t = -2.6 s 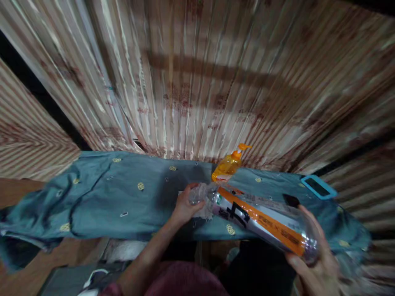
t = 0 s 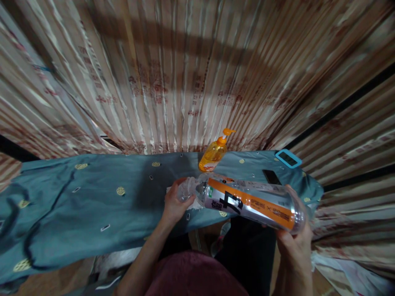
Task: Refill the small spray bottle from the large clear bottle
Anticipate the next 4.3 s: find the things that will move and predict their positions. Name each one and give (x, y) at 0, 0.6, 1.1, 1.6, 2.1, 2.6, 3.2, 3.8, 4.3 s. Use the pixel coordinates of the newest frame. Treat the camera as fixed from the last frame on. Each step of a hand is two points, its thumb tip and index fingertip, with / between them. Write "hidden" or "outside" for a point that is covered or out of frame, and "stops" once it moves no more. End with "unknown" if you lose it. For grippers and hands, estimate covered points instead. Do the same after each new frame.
right hand: (274, 226)/(286, 191) (273, 224)/(288, 191) (270, 223)/(287, 192) stops

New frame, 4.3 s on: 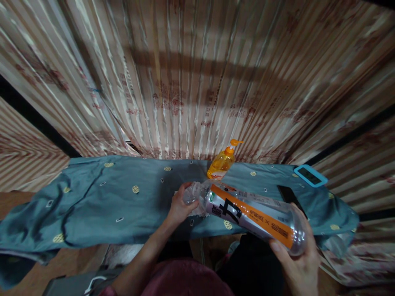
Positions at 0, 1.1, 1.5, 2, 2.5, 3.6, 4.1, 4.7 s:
large clear bottle with orange label: (256, 217) (257, 217) (258, 216) (260, 217) (261, 217) (261, 213) stops
right hand: (265, 232)/(293, 206) (267, 234)/(293, 209) (267, 234)/(296, 210) (268, 233)/(298, 211) (268, 233)/(299, 209) (268, 227)/(295, 200) stops

